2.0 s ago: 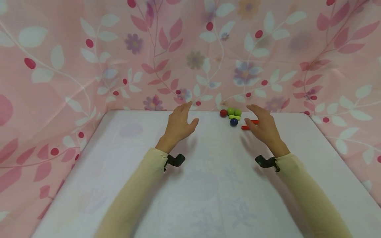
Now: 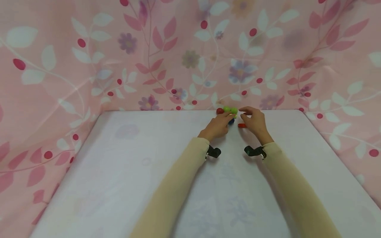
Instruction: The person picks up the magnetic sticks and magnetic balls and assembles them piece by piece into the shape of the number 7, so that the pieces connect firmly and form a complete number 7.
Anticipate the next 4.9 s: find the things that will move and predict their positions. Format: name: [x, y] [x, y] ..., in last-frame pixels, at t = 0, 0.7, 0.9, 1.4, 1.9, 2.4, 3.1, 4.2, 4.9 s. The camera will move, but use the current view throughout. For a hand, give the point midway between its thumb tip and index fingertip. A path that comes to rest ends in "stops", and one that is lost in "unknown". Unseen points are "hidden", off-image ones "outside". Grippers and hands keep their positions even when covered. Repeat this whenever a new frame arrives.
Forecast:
blue magnetic ball: [232, 122] [232, 124] [232, 125] [226, 126] [220, 124] [210, 127] [191, 138] [179, 142] [179, 143]
left hand: [230, 121] [233, 124] [233, 127] [228, 126] [223, 124] [212, 127] [192, 139] [179, 143] [179, 142]
right hand: [241, 112] [241, 113] [241, 112] [242, 112] [240, 113] [235, 117] [224, 130] [217, 141] [217, 142]

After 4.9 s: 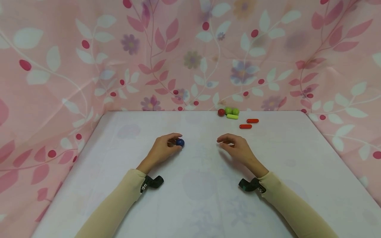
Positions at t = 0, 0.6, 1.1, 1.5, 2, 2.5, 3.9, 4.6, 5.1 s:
right hand: [218, 143] [221, 139] [227, 132] [231, 127] [236, 123] [239, 117] [234, 116] [233, 119] [234, 120]

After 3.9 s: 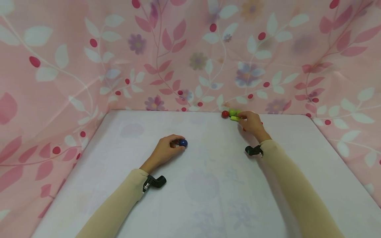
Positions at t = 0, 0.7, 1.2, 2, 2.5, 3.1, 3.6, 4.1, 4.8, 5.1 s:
yellow-green magnetic stick: [235, 118] [235, 121] [236, 122] [236, 119] [232, 122] [223, 127] [213, 132] [205, 137] [198, 143] [196, 144]
right hand: [238, 118] [237, 121] [238, 122] [236, 120] [232, 122] [223, 128] [213, 133] [205, 139] [197, 145] [196, 145]

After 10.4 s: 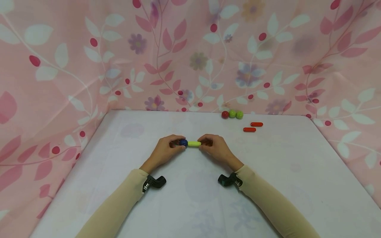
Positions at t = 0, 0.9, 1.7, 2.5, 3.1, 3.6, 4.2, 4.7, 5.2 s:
red magnetic ball: [225, 114] [225, 114] [225, 114] [224, 115] [224, 116] [223, 119] [223, 120] [223, 121] [222, 124]
right hand: [197, 145] [203, 141] [223, 120] [227, 113] [226, 116] [222, 119] [222, 120] [223, 121] [221, 124]

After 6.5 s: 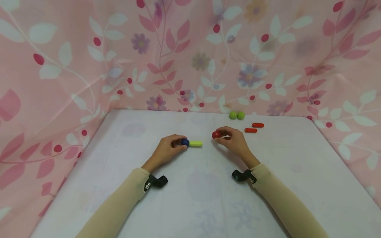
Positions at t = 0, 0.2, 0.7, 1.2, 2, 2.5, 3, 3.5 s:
red magnetic ball: [215, 135] [214, 138] [211, 141] [209, 142] [206, 143] stops
right hand: [215, 135] [213, 138] [210, 142] [208, 144] stops

